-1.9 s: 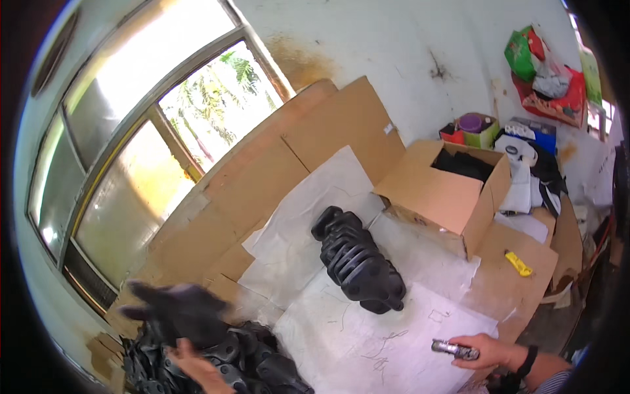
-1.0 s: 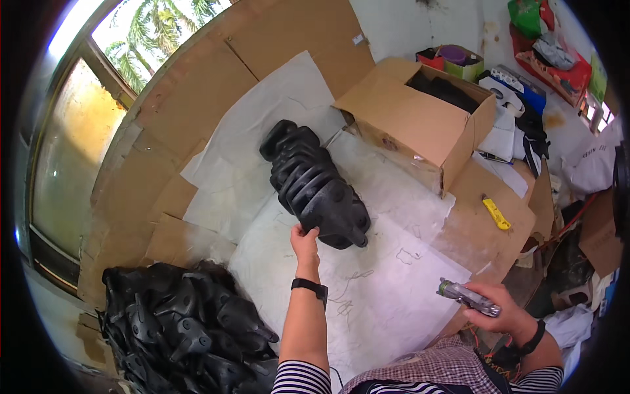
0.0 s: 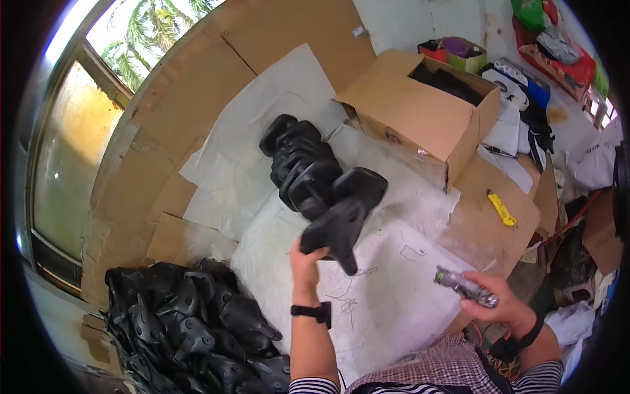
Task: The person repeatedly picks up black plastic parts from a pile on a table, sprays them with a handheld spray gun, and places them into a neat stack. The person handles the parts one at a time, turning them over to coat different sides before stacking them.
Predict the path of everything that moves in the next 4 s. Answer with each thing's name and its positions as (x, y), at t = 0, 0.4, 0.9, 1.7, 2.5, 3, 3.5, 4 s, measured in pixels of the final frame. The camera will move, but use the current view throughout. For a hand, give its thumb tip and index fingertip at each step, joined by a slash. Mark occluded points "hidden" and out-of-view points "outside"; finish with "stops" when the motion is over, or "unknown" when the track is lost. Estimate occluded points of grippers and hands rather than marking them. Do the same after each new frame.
metal spray gun: (467, 287) (468, 290) (459, 284) (475, 308) (482, 277) (462, 284) (460, 280) (461, 278)
bunch of black saddle shells: (335, 231) (241, 255) hidden hidden hidden hidden hidden hidden
bunch of black saddle shells: (361, 188) (361, 188) (393, 236) (314, 236) (314, 222) (332, 214) (304, 197) (112, 278)
left hand: (328, 248)/(319, 230) (234, 279)/(223, 264) (381, 246)/(387, 213) (291, 252)/(294, 252) (311, 243)/(306, 232) (336, 233)/(328, 220) (298, 222)/(292, 207) (142, 302)/(138, 297)
right hand: (464, 307)/(463, 278) (468, 311)/(464, 281) (458, 301)/(454, 277) (475, 326)/(468, 300) (480, 300)/(478, 269) (462, 302)/(459, 275) (458, 299)/(455, 273) (458, 297)/(454, 271)

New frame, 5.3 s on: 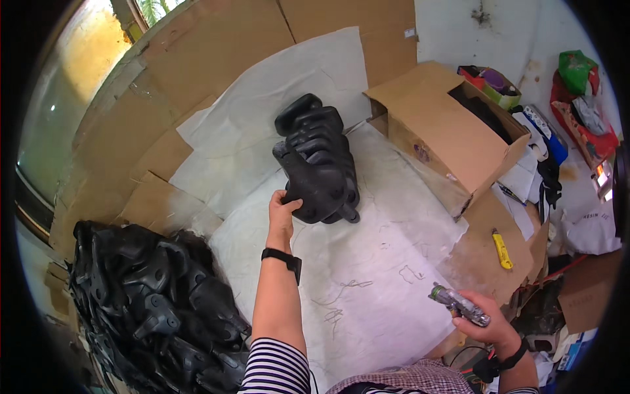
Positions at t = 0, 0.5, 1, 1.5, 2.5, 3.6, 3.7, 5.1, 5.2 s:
metal spray gun: (460, 305) (465, 288) (455, 299) (483, 294) (454, 299) (458, 273) (455, 277) (458, 271) (474, 257)
bunch of black saddle shells: (317, 187) (291, 224) (354, 186) (160, 204) hidden hidden hidden hidden hidden
bunch of black saddle shells: hidden hidden hidden (326, 168) (65, 227) hidden hidden hidden hidden
bunch of black saddle shells: hidden hidden hidden hidden (332, 177) (292, 168) (295, 165) (330, 182) (302, 183)
left hand: (298, 205)/(292, 194) (269, 240)/(260, 221) (339, 205)/(328, 197) (167, 236)/(152, 219) (101, 247)/(103, 245) (273, 190)/(272, 176) (280, 184)/(279, 170) (312, 214)/(300, 202) (284, 213)/(276, 196)
right hand: (456, 322)/(457, 296) (459, 307)/(462, 277) (451, 316)/(452, 292) (469, 318)/(476, 282) (448, 317)/(450, 288) (456, 291)/(458, 262) (451, 295)/(452, 268) (455, 289)/(456, 260) (466, 280)/(469, 247)

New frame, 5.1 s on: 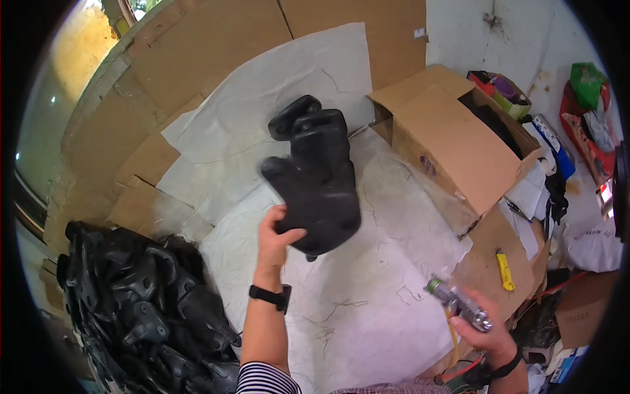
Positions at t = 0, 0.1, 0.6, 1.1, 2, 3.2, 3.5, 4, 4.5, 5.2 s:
metal spray gun: (459, 303) (478, 292) (432, 305) (436, 309) (458, 285) (483, 258) (453, 271) (466, 251) (447, 265) (402, 290)
bunch of black saddle shells: (317, 207) (284, 210) (319, 172) (97, 188) hidden hidden hidden hidden hidden hidden
bunch of black saddle shells: hidden hidden hidden (324, 177) (311, 172) (290, 196) (323, 160) (298, 190) (296, 140) hidden
left hand: (301, 233)/(288, 220) (269, 233)/(261, 213) (299, 175)/(298, 166) (103, 217)/(90, 211) (289, 202)/(285, 190) (263, 222)/(260, 208) (302, 173)/(298, 161) (275, 221)/(269, 213) (277, 152)/(273, 142) unknown
right hand: (454, 322)/(458, 291) (467, 317)/(474, 281) (427, 322)/(430, 297) (429, 325)/(431, 299) (451, 306)/(455, 275) (476, 279)/(480, 244) (447, 286)/(448, 262) (460, 272)/(464, 242) (440, 281)/(440, 256) (405, 305)/(395, 286)

